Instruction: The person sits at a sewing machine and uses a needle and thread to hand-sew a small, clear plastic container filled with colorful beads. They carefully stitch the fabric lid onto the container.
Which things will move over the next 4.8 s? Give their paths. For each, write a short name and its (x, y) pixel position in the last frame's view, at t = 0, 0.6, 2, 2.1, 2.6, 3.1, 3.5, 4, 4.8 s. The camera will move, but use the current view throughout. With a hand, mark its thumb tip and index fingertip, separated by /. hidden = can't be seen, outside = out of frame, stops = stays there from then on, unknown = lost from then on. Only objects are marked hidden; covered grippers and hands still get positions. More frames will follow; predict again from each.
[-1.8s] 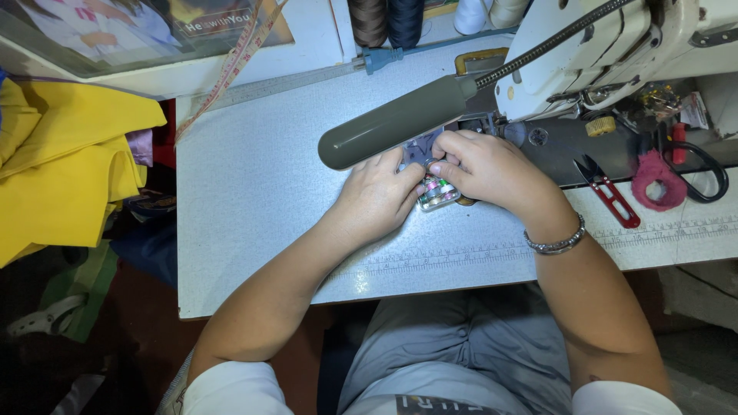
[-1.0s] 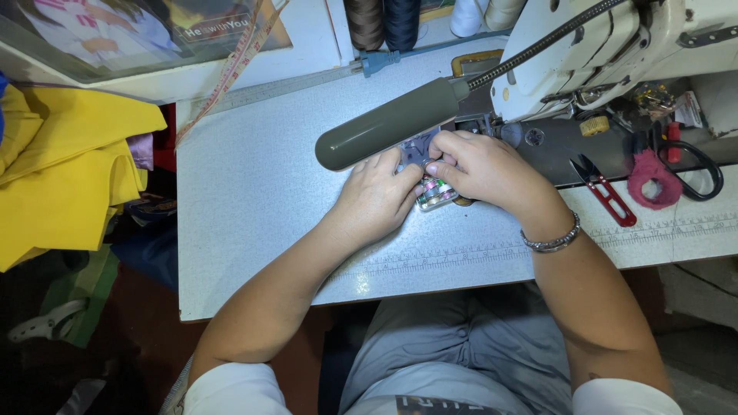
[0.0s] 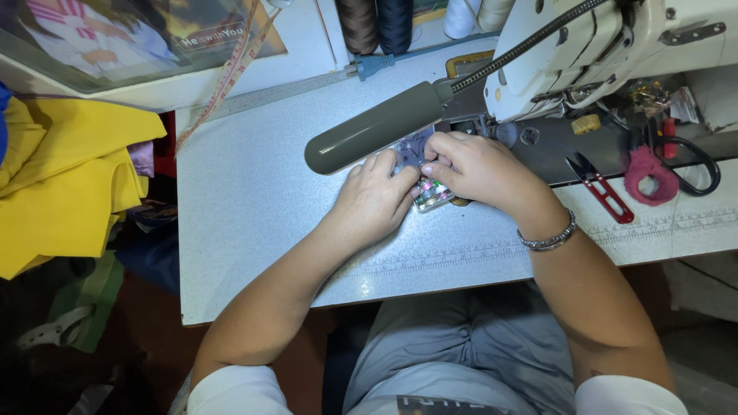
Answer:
right hand: (430, 167)/(432, 161) (429, 163)/(431, 160) (433, 167)/(431, 161) (433, 167)/(432, 161) (435, 168)/(432, 162) (436, 168)/(434, 162) (436, 169)/(433, 163) (439, 172)/(437, 161) (446, 184)/(453, 170)

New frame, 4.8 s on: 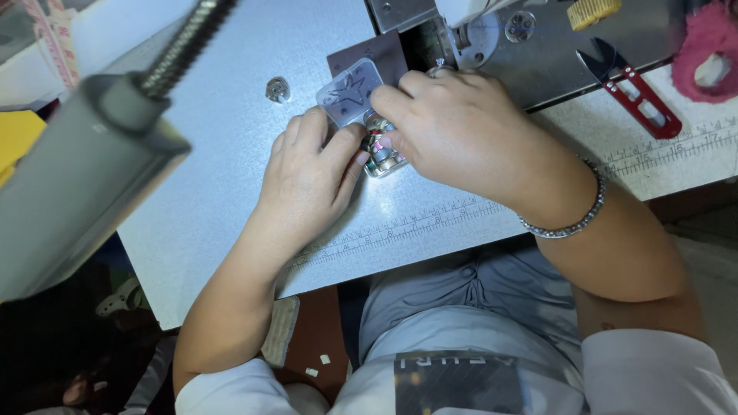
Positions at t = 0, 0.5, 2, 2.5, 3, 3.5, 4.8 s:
small clear plastic bobbin box with hinged lid: (378, 139) (380, 112) (360, 151) (341, 158) (352, 161) (335, 160) (337, 159)
left hand: (364, 153)/(356, 138) (364, 138)/(361, 116) (332, 133)/(343, 95) (318, 117)/(320, 90) (340, 155)/(339, 127) (323, 194)/(322, 100) (312, 113)/(328, 104)
right hand: (390, 136)/(396, 114) (392, 135)/(394, 131) (366, 180)/(354, 117) (346, 108)/(345, 96) (357, 156)/(354, 132) (337, 139)/(336, 115) (360, 119)/(364, 108)

